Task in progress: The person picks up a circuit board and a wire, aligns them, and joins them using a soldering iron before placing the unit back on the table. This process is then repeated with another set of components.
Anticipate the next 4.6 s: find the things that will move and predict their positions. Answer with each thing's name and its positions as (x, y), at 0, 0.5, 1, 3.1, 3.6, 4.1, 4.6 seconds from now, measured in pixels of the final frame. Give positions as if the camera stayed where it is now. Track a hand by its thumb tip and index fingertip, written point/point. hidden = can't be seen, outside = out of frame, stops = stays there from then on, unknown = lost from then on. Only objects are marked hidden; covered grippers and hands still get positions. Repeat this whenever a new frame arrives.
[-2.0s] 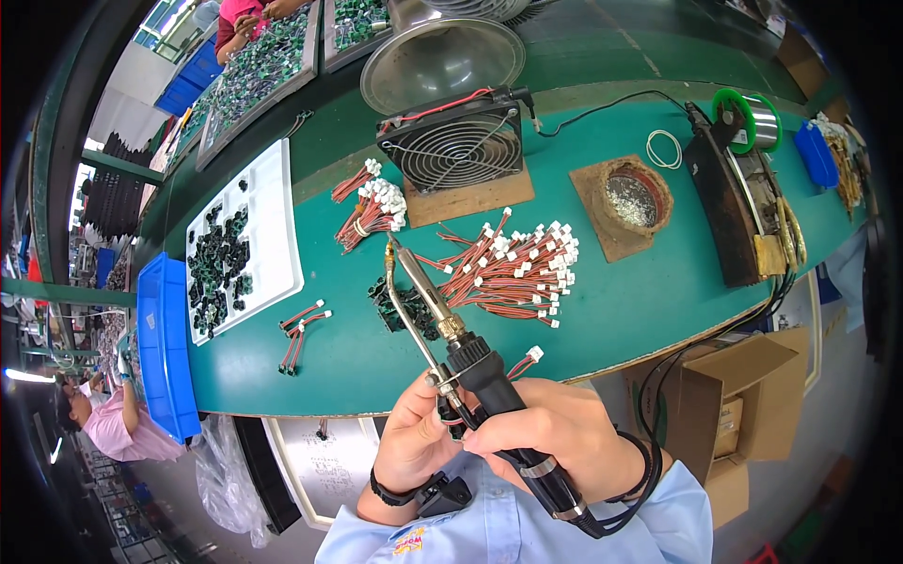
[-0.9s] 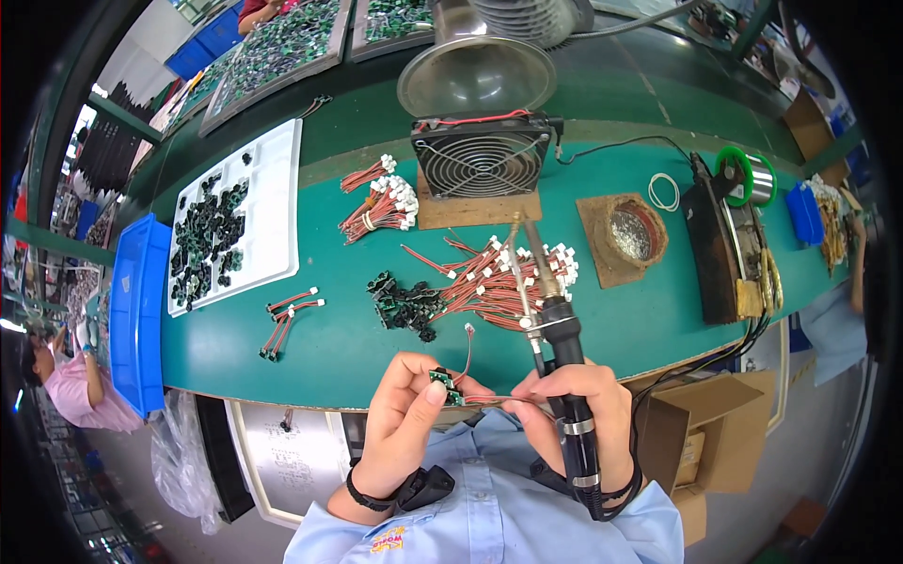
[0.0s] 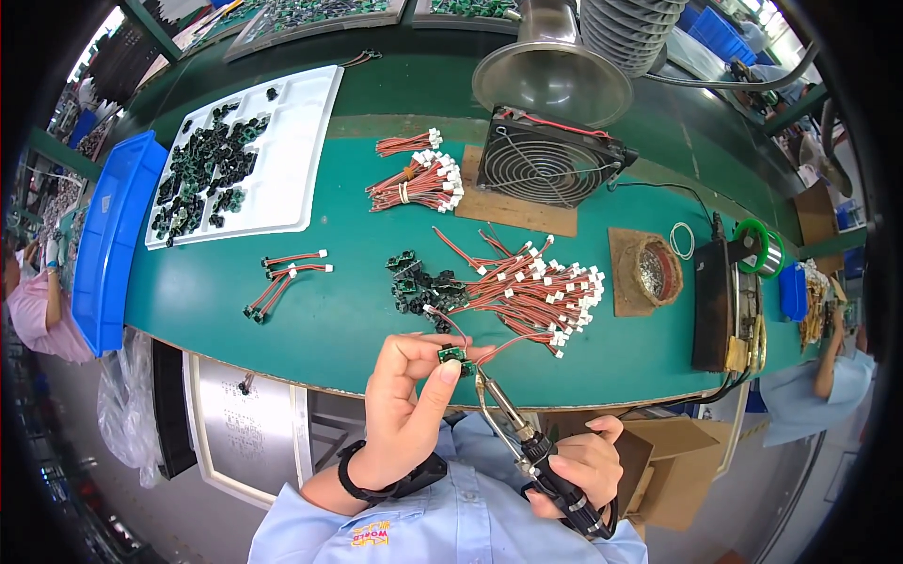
black soldering iron: (543, 460) (550, 462) (548, 464) (571, 485) (573, 485) (671, 388) (655, 382)
small green circuit board with thin lead: (456, 360) (459, 365) (458, 365) (471, 388) (472, 389) (455, 381) (421, 380)
red and black wire with white connector: (514, 341) (515, 340) (514, 338) (533, 362) (535, 360) (537, 381) (497, 386)
left hand: (449, 367)/(443, 356) (457, 374)/(446, 369) (458, 377)/(446, 373) (472, 405)/(459, 395) (475, 406)/(462, 398) (458, 398)/(455, 392) (390, 394)/(398, 383)
right hand: (520, 486)/(547, 461) (527, 491)/(555, 461) (526, 493)/(557, 463) (547, 518)/(583, 479) (552, 516)/(585, 477) (660, 393)/(687, 367) (634, 385)/(665, 355)

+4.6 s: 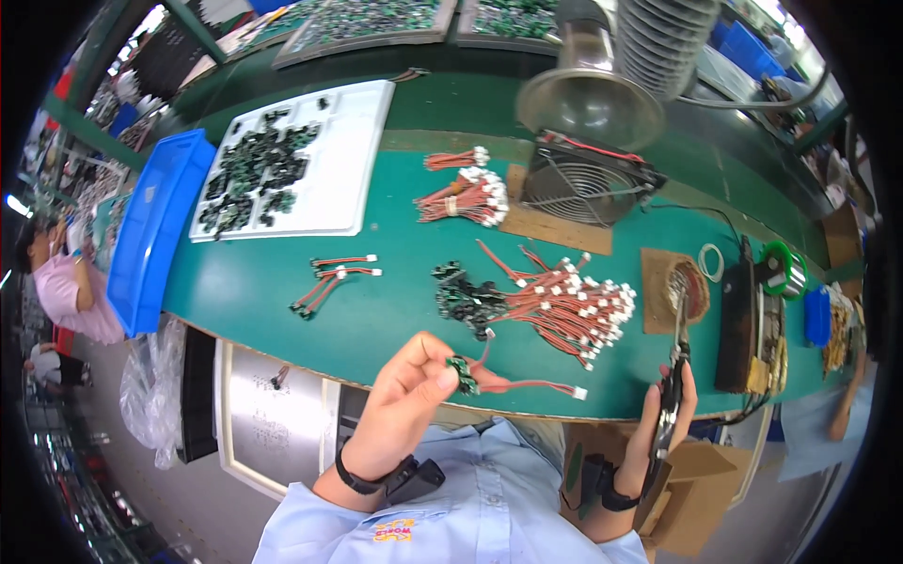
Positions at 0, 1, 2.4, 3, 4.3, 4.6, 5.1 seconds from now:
black soldering iron: (673, 388) (593, 348) (705, 379) (689, 356) (606, 352) (603, 355) (641, 361)
small green circuit board with thin lead: (461, 375) (322, 307) stops
red and black wire with white connector: (531, 384) (340, 286) stops
black fan with wire grille: (584, 183) (584, 183) (596, 211) (586, 209) stops
left hand: (443, 369)/(450, 362) (461, 360)/(457, 302) (602, 186)/(604, 167) (578, 404)/(595, 376) (487, 349)/(493, 318) (472, 362)/(480, 340) (482, 358)/(472, 339)
right hand: (654, 390)/(683, 363) (578, 375)/(583, 357) (678, 387)/(696, 381) (662, 365)/(675, 362) (586, 382)/(587, 363) (585, 380)/(585, 360) (601, 378)/(623, 373)

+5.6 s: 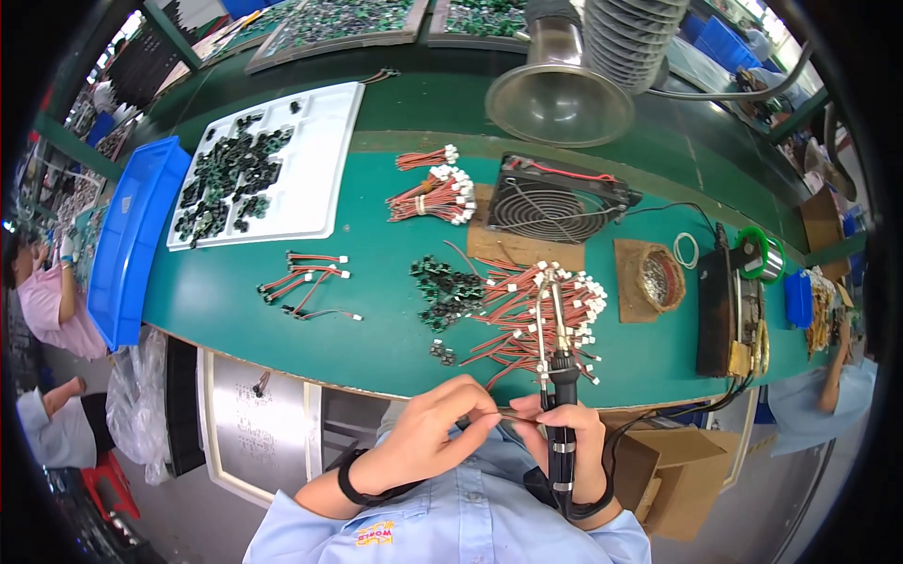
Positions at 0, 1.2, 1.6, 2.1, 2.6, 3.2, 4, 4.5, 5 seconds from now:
black soldering iron: (563, 386) (581, 374) (591, 369) (608, 506) (499, 519) (539, 406) (550, 392) (556, 389) (563, 388)
red and black wire with white connector: (514, 415) (542, 422) (553, 410) hidden hidden (514, 459) (529, 450) (536, 450) (538, 451)
left hand: (488, 422)/(487, 415) (519, 429)/(522, 419) (530, 428)/(535, 414) (518, 541)/(527, 538) outside (477, 467)/(496, 459) (496, 455)/(516, 443) (506, 454)/(524, 441) (512, 451)/(528, 441)
right hand: (516, 424)/(541, 409) (536, 426)/(572, 404) (545, 420)/(580, 400) (562, 545)/(596, 524) (474, 556)/(505, 531) (514, 465)/(539, 432) (530, 452)/(554, 421) (536, 451)/(560, 419) (543, 449)/(567, 418)

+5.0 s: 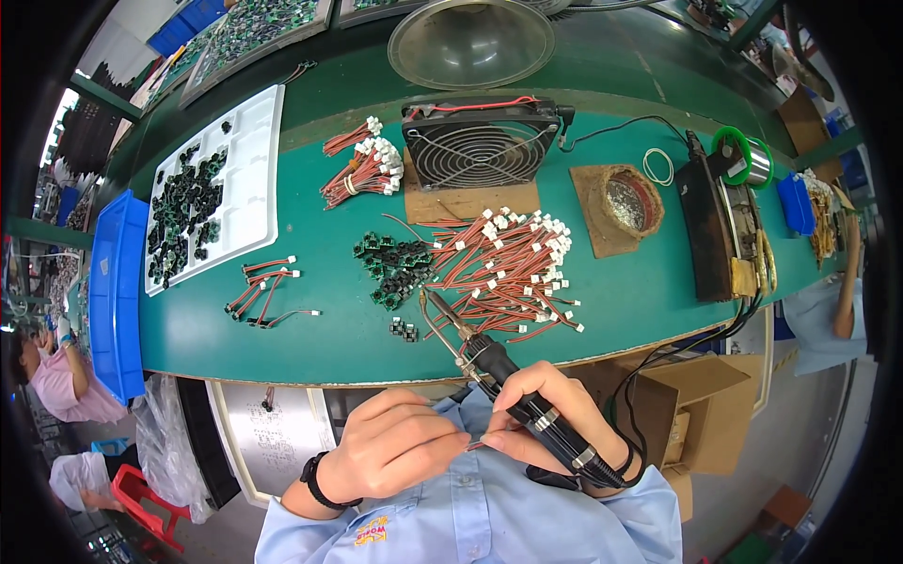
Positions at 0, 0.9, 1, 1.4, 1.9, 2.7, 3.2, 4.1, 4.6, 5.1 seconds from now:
black soldering iron: (497, 365) (494, 387) (491, 390) (487, 379) (538, 341) (520, 316) (519, 326) (511, 326) (514, 325) (518, 321)
red and black wire with white connector: (478, 444) (470, 446) (469, 440) (458, 425) (504, 394) (493, 386) (496, 405) (489, 402) (494, 400) (499, 398)
small green circuit board: hidden hidden hidden hidden (394, 332) (451, 384) (458, 410) (466, 405) (471, 404) (474, 402)
left hand: (453, 444)/(463, 434) (456, 456)/(452, 442) (451, 452)/(448, 440) (440, 431)/(441, 421) (399, 346)/(394, 327) (444, 384)/(459, 371) (440, 403)/(474, 385) (450, 394)/(467, 379) stops
right hand: (485, 441)/(505, 403) (475, 447)/(488, 428) (479, 442)/(482, 433) (471, 429)/(471, 419) (501, 397)/(529, 374) (495, 394)/(527, 359) (482, 416)/(515, 379) stops

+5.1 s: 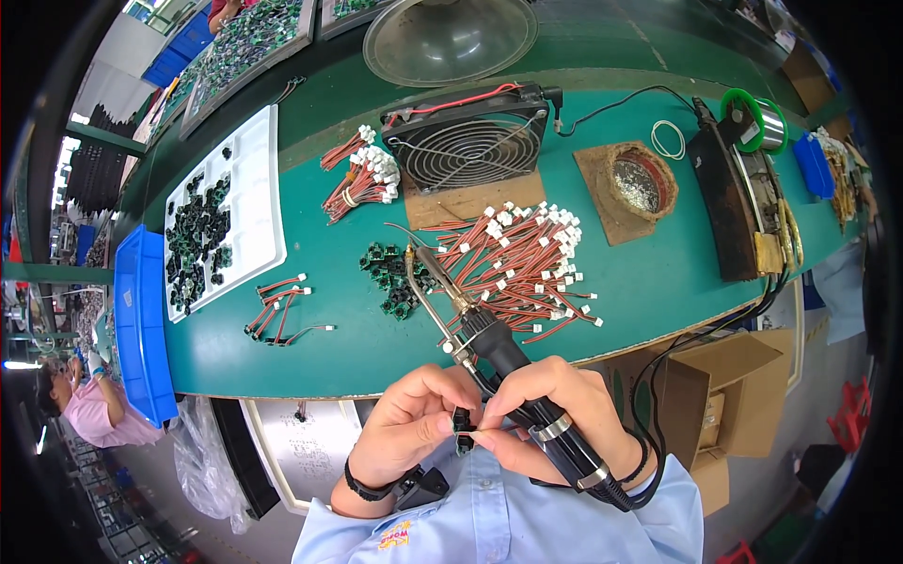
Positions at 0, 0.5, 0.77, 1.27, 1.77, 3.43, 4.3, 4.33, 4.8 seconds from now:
black soldering iron: (500, 347) (505, 342) (510, 340) (515, 340) (516, 336) (520, 331) (527, 333) stops
red and black wire with white connector: (482, 429) (488, 426) (492, 426) (498, 427) (499, 423) (504, 419) (513, 421) stops
small green circuit board: (463, 429) (469, 427) (471, 426) (477, 426) (478, 422) (483, 419) (488, 421) stops
left hand: (442, 421)/(462, 404) (451, 419)/(466, 400) (454, 418)/(468, 400) (458, 420)/(473, 401) (459, 416)/(474, 397) (465, 414)/(480, 394) (471, 418)/(483, 398) stops

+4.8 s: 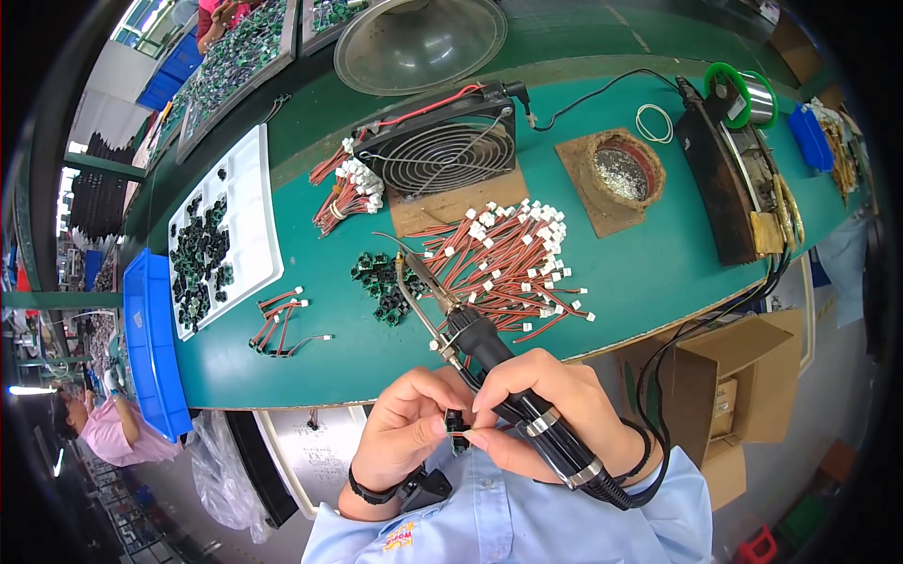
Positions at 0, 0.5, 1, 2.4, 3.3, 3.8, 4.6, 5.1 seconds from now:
black soldering iron: (484, 343) (484, 337) (487, 338) (491, 347) (479, 441) (475, 438) (475, 439) (485, 444)
red and black wire with white connector: (473, 430) (473, 424) (475, 425) (490, 423) (367, 339) (375, 346) stops
small green circuit board: (456, 429) (456, 423) (459, 425) (455, 433) (353, 365) (360, 370) (363, 372) (368, 373)
left hand: (437, 425)/(450, 406) (439, 419)/(449, 400) (441, 420)/(450, 401) (444, 435)/(449, 421) (349, 365)/(342, 367) (360, 376)/(352, 372) (363, 380)/(357, 376) (370, 382)/(358, 377)
right hand: (475, 436)/(487, 399) (475, 431)/(487, 394) (476, 433)/(489, 396) (477, 434)/(490, 401) (468, 476)/(477, 431) (467, 469)/(469, 436) (466, 476)/(473, 438) (475, 478)/(487, 441)

